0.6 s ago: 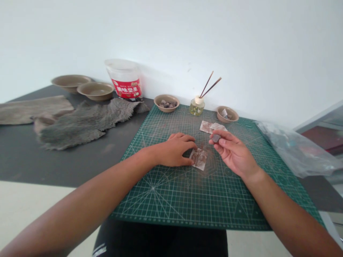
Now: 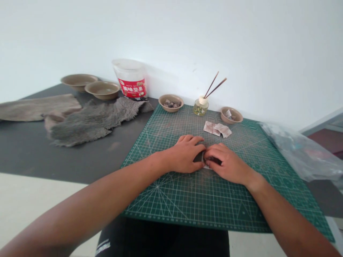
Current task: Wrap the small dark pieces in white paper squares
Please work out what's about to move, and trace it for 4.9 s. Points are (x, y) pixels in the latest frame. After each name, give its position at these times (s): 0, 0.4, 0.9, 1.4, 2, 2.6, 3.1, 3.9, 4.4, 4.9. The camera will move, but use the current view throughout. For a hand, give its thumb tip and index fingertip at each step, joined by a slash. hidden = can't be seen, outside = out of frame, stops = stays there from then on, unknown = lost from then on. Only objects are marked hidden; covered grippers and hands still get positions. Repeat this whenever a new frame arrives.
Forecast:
right hand: (208, 161)/(205, 163) (207, 162)/(207, 165) (207, 166)/(207, 170) (209, 167)/(210, 170) (212, 158)/(212, 161) (210, 167)/(212, 170) (209, 161)/(209, 165) (211, 159)/(211, 162) (210, 161)/(210, 164) (209, 160)/(208, 163)

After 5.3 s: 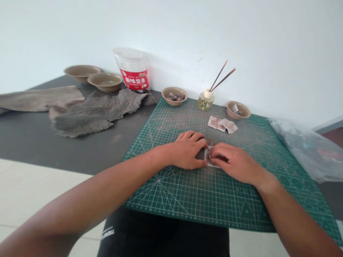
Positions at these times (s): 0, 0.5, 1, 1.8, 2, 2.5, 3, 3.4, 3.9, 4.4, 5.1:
small dark piece: (211, 156) (214, 149) (215, 160) (212, 149) (213, 150) (209, 158) (213, 149) (214, 152) (208, 157) (214, 149) (214, 155)
right hand: (213, 158)/(212, 160) (216, 155)/(215, 156) (218, 162)/(219, 166) (215, 154)/(213, 155) (215, 154)/(214, 156) (213, 158)/(213, 161) (214, 156)/(215, 158) (213, 158)/(215, 161) (213, 157)/(214, 161) (215, 156)/(216, 158) (214, 157)/(212, 159)

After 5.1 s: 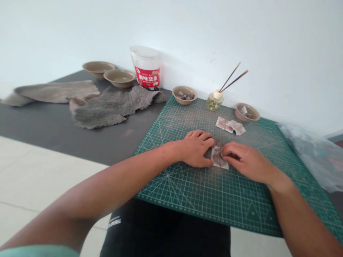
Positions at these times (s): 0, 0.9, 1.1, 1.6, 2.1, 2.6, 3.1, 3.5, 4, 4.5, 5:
small dark piece: (222, 155) (217, 151) (219, 164) (220, 149) (219, 158) (216, 156) (223, 153) (216, 156) (217, 152) (220, 162) (220, 162)
right hand: (222, 157)/(220, 159) (223, 156)/(221, 158) (221, 162)/(221, 165) (223, 156)/(222, 157) (223, 158)/(222, 161) (220, 161)/(220, 165) (225, 156)/(224, 157) (221, 159)/(219, 162) (221, 157)/(221, 160) (224, 165)/(224, 169) (224, 166)/(225, 169)

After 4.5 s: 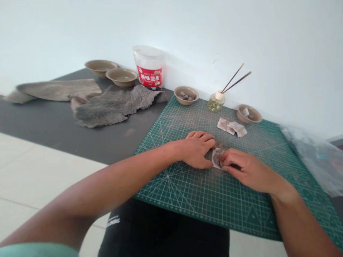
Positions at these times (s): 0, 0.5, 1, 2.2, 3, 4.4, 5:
small dark piece: (221, 164) (221, 164) (219, 159) (222, 155) (223, 166) (218, 157) (222, 156)
right hand: (225, 167)/(225, 171) (225, 168)/(226, 172) (224, 162)/(222, 166) (224, 162)/(222, 164) (224, 164)/(224, 167) (223, 161)/(222, 164) (224, 161)/(222, 163)

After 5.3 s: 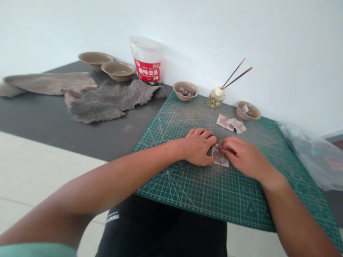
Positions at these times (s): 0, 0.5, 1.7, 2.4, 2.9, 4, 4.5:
small dark piece: (220, 148) (222, 159) (224, 160) (225, 154) (218, 152) (219, 148) (220, 161)
right hand: (224, 154)/(222, 156) (224, 159)/(224, 162) (225, 160)/(224, 164) (228, 157)/(227, 158) (223, 155)/(222, 158) (224, 155)/(223, 157) (221, 159)/(222, 162)

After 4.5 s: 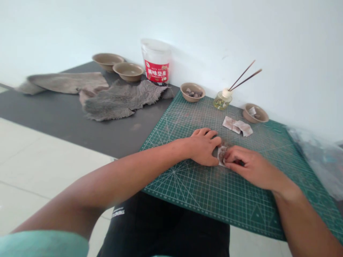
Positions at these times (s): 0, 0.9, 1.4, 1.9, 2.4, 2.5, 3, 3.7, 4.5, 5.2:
small dark piece: (225, 161) (229, 153) (221, 154) (229, 156) (223, 152) (229, 148) (223, 153) (229, 147) (223, 154) (226, 148)
right hand: (226, 159)/(227, 162) (229, 158)/(226, 161) (228, 156)/(227, 159) (229, 159)/(228, 162) (229, 155)/(229, 157) stops

